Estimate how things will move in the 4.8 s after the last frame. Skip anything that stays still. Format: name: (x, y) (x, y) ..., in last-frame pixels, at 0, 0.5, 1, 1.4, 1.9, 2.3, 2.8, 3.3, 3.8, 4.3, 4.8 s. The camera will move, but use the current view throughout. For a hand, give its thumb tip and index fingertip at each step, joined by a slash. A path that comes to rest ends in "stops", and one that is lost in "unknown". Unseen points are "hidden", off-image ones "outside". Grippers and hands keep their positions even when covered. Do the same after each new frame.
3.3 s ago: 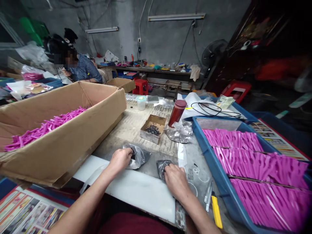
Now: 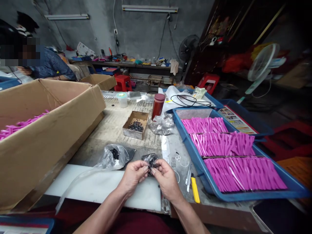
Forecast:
small black plastic part: (149, 168) (149, 169) (149, 170) (149, 169) (139, 146) (131, 124) hidden hidden hidden hidden hidden
small black plastic part: hidden hidden hidden hidden hidden hidden hidden hidden (120, 151) (136, 158) (147, 163)
left hand: (150, 167)/(149, 167) (150, 169)/(149, 171) (150, 170)/(149, 170) (150, 170)/(149, 172) (141, 147)/(139, 148) (133, 124)/(133, 120) (117, 156)/(118, 160) (116, 153)/(118, 157) (121, 152)/(123, 151) (138, 159)/(138, 158) (149, 163)/(147, 166)

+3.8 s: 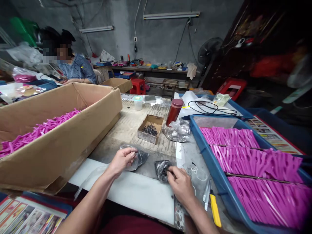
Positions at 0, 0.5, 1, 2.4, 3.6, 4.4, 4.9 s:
small black plastic part: (136, 153) (151, 161) (162, 169) (165, 174) (164, 177) (156, 157) (145, 125)
left hand: (137, 153)/(138, 152) (153, 164)/(152, 162) (164, 169)/(162, 172) (166, 173)/(164, 177) (165, 179)/(164, 183) (157, 157)/(155, 160) (145, 128)/(147, 128)
right hand: (170, 171)/(167, 173) (170, 172)/(168, 170) (170, 174)/(166, 169) (167, 177)/(166, 174) (166, 179)/(166, 174) (169, 174)/(165, 171) (165, 175)/(164, 176)

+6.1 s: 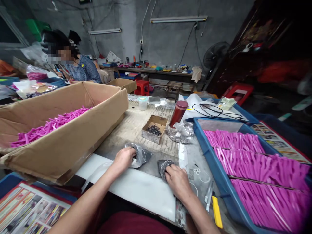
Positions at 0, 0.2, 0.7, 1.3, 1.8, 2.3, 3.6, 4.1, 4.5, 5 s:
small black plastic part: hidden hidden (134, 152) (144, 155) (157, 161) (164, 168) (167, 172) stops
left hand: (134, 153)/(136, 157) (133, 152)/(135, 155) (134, 152)/(135, 154) (146, 156)/(145, 155) (158, 162)/(157, 162) (166, 172)/(166, 167) (165, 174)/(166, 176) stops
right hand: (167, 172)/(166, 174) (167, 172)/(166, 175) (167, 173)/(167, 174) (168, 172)/(167, 173) (172, 171)/(167, 171) (175, 172)/(167, 167) (171, 171)/(170, 175) stops

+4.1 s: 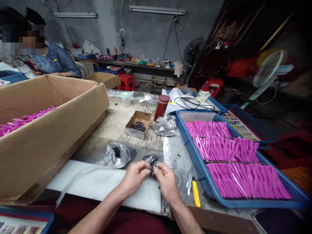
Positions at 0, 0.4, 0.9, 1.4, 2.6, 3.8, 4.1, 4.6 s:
left hand: (149, 171)/(150, 174) (149, 171)/(150, 173) (149, 171)/(150, 174) (149, 172)/(151, 175) (147, 169)/(150, 173) (122, 155)/(121, 161) (121, 155)/(122, 158) (118, 154)/(121, 157)
right hand: (154, 167)/(154, 171) (154, 167)/(155, 172) (154, 167)/(154, 172) (154, 168)/(154, 172) (153, 168)/(152, 173) (154, 167)/(151, 168) (154, 166)/(151, 167) (156, 167)/(151, 165)

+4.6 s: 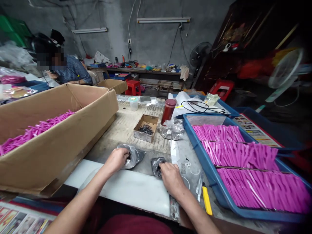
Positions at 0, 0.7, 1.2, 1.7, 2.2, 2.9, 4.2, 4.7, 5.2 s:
small black plastic part: hidden (128, 153) (130, 154) (131, 152) (151, 165) (158, 171) (160, 173) stops
left hand: (128, 155)/(130, 158) (126, 154)/(129, 157) (127, 155)/(130, 157) (131, 154)/(130, 157) (152, 166)/(150, 168) (157, 172)/(158, 176) (160, 173)/(159, 175) stops
right hand: (164, 169)/(159, 168) (163, 170)/(159, 170) (162, 169)/(159, 170) (163, 168)/(160, 169) (163, 168)/(162, 170) (163, 170)/(162, 174) (163, 172)/(162, 177) stops

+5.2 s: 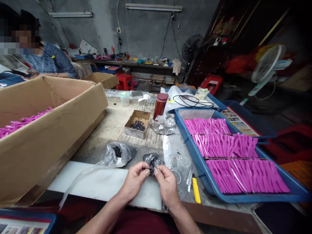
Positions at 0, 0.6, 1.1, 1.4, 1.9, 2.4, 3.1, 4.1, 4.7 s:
left hand: (150, 170)/(150, 171) (151, 171)/(150, 172) (152, 171)/(149, 172) (151, 171)/(148, 173) (151, 173)/(149, 174) (150, 171)/(149, 173) (150, 168)/(147, 171) (117, 154)/(117, 160) (119, 154)/(120, 158)
right hand: (155, 169)/(155, 175) (155, 169)/(155, 175) (155, 170)/(154, 176) (154, 170)/(154, 176) (153, 171)/(152, 176) (153, 169)/(154, 175) (153, 167)/(151, 173) (153, 166)/(151, 167) (153, 166)/(152, 168)

